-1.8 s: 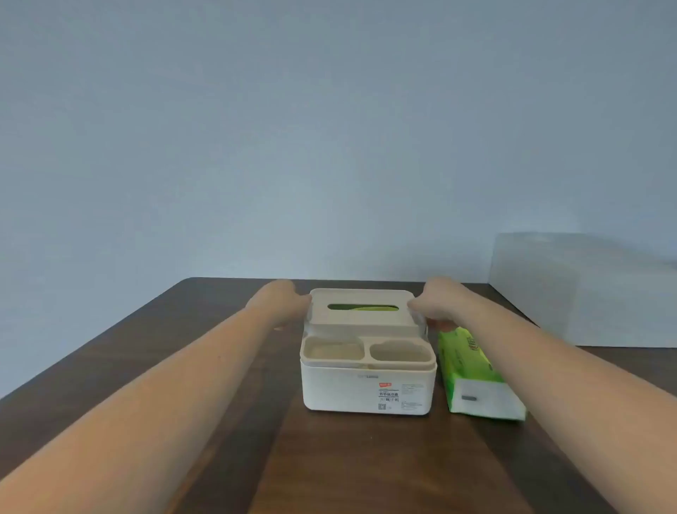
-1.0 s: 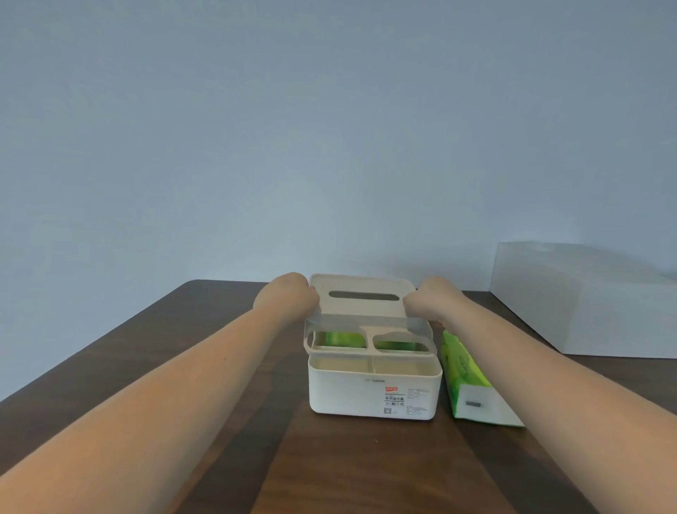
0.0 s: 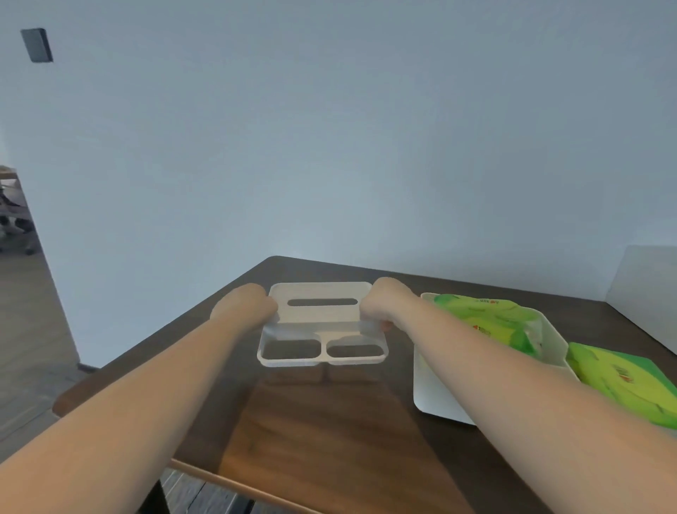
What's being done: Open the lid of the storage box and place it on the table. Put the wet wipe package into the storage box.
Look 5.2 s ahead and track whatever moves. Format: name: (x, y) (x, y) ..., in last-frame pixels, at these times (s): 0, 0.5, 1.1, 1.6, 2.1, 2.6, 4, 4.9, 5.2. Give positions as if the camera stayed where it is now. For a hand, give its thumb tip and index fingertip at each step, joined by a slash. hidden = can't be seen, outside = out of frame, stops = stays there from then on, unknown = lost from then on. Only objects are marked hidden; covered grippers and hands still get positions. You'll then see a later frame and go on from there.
white slotted box lid: (323, 323) (316, 348) (327, 349) (327, 349) (327, 349) (327, 349) (327, 349) (327, 349) (318, 349)
crumpled green wipes pack: (487, 320) (487, 320) (487, 320) (487, 320) (497, 330) (489, 263) (436, 300) stops
full green wipes pack: (624, 384) (624, 384) (624, 384) (624, 384) (624, 384) (622, 368) (486, 331) (483, 325) (483, 325)
left hand: (259, 312)/(263, 317) (257, 330)/(255, 339) (316, 299)/(319, 303) (445, 302)/(441, 288) (451, 317)/(447, 312) (435, 245)/(438, 252) (382, 296)/(383, 292) (297, 305)/(288, 311) (278, 321)/(268, 324)
right hand: (374, 315)/(377, 321) (364, 343)/(371, 345) (401, 294)/(405, 308) (559, 324)/(558, 317) (558, 370)/(591, 331) (578, 333)/(605, 304) (459, 337)/(419, 282) (374, 309)/(386, 321) (358, 338)/(369, 345)

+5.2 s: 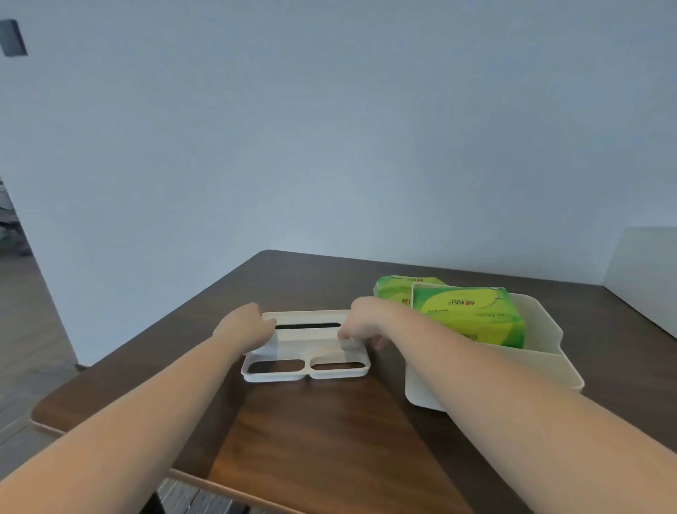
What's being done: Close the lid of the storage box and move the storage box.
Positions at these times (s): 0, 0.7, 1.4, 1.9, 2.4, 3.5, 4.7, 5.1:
white slotted box lid: (307, 343) (353, 284) (488, 316) (484, 326) (479, 326) (483, 327) (541, 318) (580, 296)
white storage box: (495, 362) (495, 362) (495, 362) (495, 362) (495, 362) (495, 362) (547, 366) (583, 336)
full green wipes pack: (469, 315) (469, 315) (469, 315) (469, 315) (469, 315) (469, 315) (539, 301) (577, 281)
left hand: (267, 316)/(257, 319) (288, 274)/(286, 272) (409, 286)/(406, 273) (411, 301)/(414, 296) (411, 303)/(417, 290) (417, 329)/(431, 343) (465, 325)/(466, 340) (510, 302)/(512, 316)
right hand: (348, 331)/(360, 338) (402, 267)/(407, 267) (548, 307)/(559, 313) (551, 327)/(551, 331) (553, 331)/(558, 333) (541, 362)/(535, 368) (637, 376)/(619, 374) (666, 349)/(652, 343)

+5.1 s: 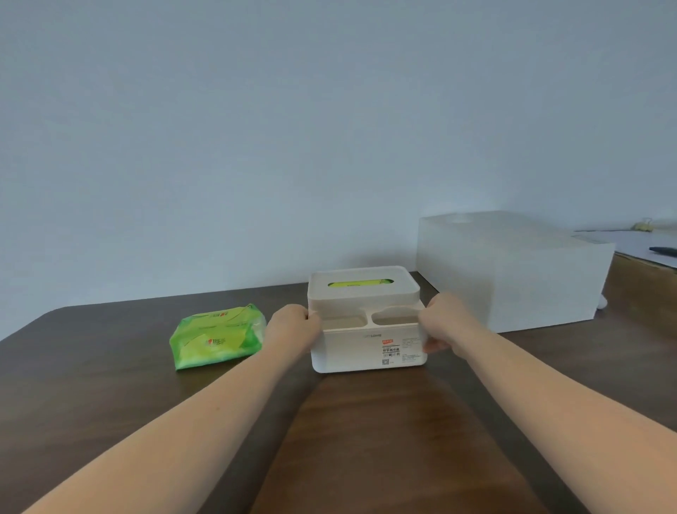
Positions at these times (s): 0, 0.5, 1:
white slotted box lid: (365, 297) (390, 265) (393, 256)
white storage box: (368, 337) (395, 295) (397, 283)
full green wipes pack: (361, 283) (385, 249) (384, 242)
left hand: (310, 317)/(307, 333) (345, 283)/(346, 290) (354, 273)/(355, 279)
right hand: (432, 331)/(422, 328) (441, 276)/(439, 282) (438, 271)/(433, 273)

